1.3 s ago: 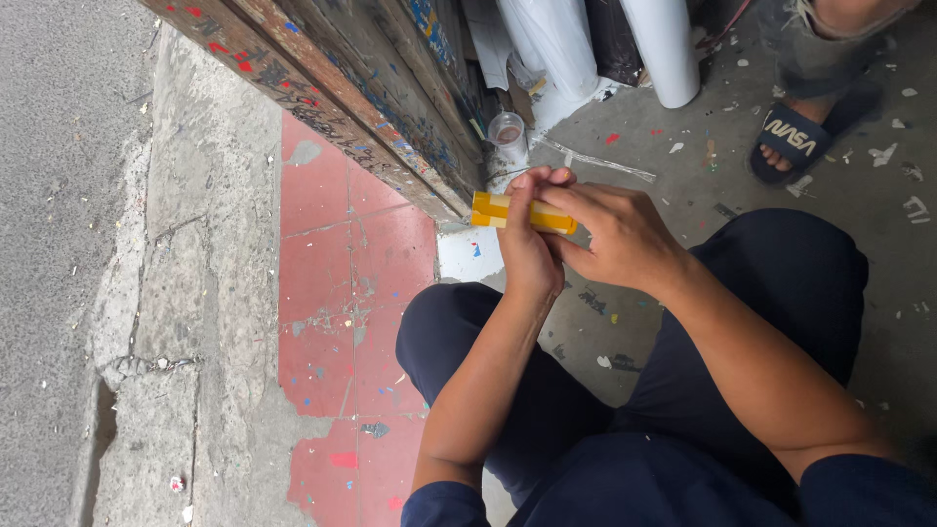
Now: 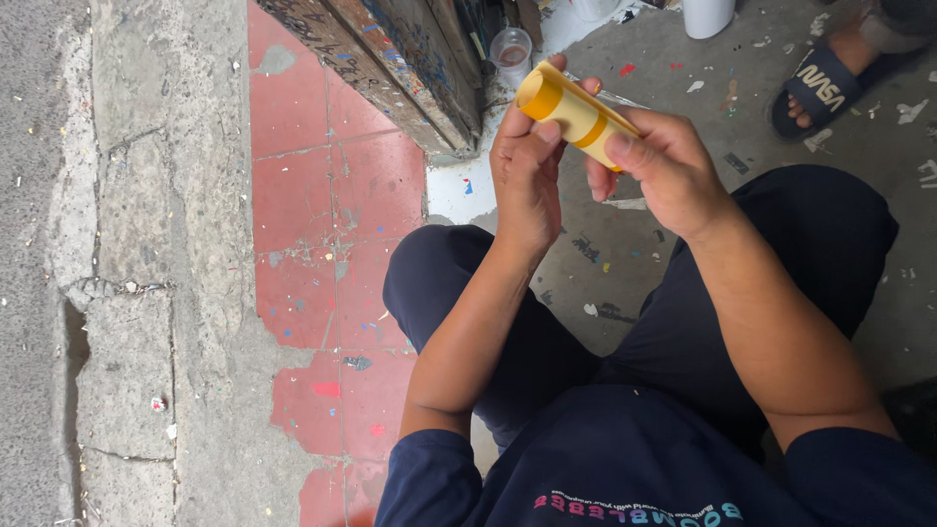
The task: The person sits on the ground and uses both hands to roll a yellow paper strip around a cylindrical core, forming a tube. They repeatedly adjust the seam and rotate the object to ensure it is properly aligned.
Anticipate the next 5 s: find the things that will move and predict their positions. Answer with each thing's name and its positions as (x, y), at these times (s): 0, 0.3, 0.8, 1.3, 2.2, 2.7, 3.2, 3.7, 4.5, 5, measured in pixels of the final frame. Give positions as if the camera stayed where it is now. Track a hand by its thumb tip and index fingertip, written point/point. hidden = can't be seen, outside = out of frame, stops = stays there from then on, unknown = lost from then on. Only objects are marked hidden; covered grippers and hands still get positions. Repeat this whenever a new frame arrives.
yellow rolled paper tube: (577, 119) (587, 121) (565, 129) (584, 133) (583, 116) (599, 134) (605, 139) (582, 143) (579, 134) (588, 145)
left hand: (552, 126)/(559, 72) (578, 124)/(583, 78) (562, 117)/(577, 86) (586, 129)/(599, 97) (588, 128)/(594, 94) (626, 148)/(607, 97) (644, 152)/(648, 128) (634, 143)/(617, 126) (629, 139)/(614, 112) (634, 145)/(619, 124)
right hand: (619, 140)/(584, 147) (623, 146)/(596, 152) (629, 113)/(637, 100) (647, 99)/(664, 91) (698, 87)/(683, 81) (716, 82)/(700, 105) (682, 105)/(674, 115) (684, 99)/(677, 106) (756, 92)/(734, 132) (767, 112)/(752, 124)

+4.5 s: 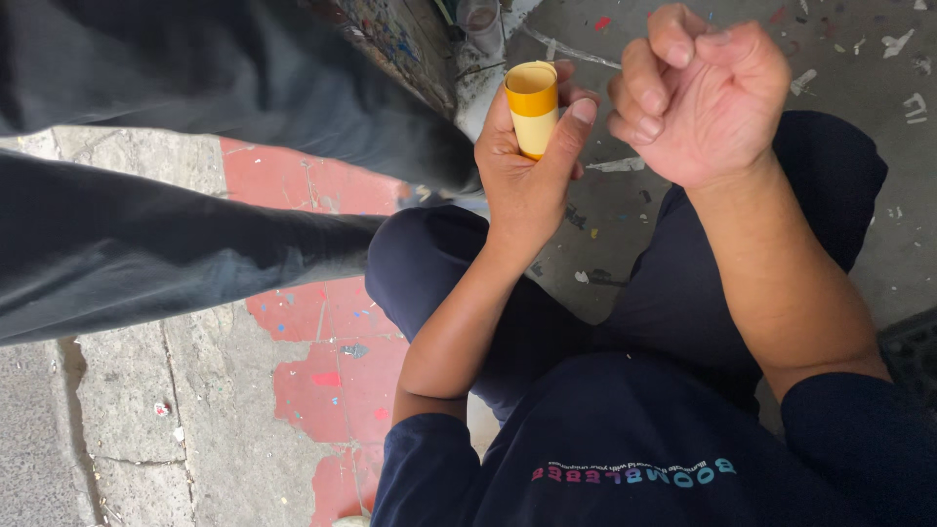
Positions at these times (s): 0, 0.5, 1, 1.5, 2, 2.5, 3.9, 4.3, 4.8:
left hand: (585, 108)/(567, 79) (590, 114)/(573, 92) (588, 118)/(566, 86) (593, 113)/(567, 79) (576, 107)/(557, 76) (560, 97)/(564, 66) (423, 81)/(419, 33) (426, 88)/(440, 52) (554, 107)/(560, 59)
right hand: (718, 39)/(698, 87) (730, 60)/(716, 75) (647, 94)/(630, 107) (623, 98)/(613, 94) (613, 102)/(607, 100) (564, 153)/(553, 105) outside outside (613, 84)/(611, 70)

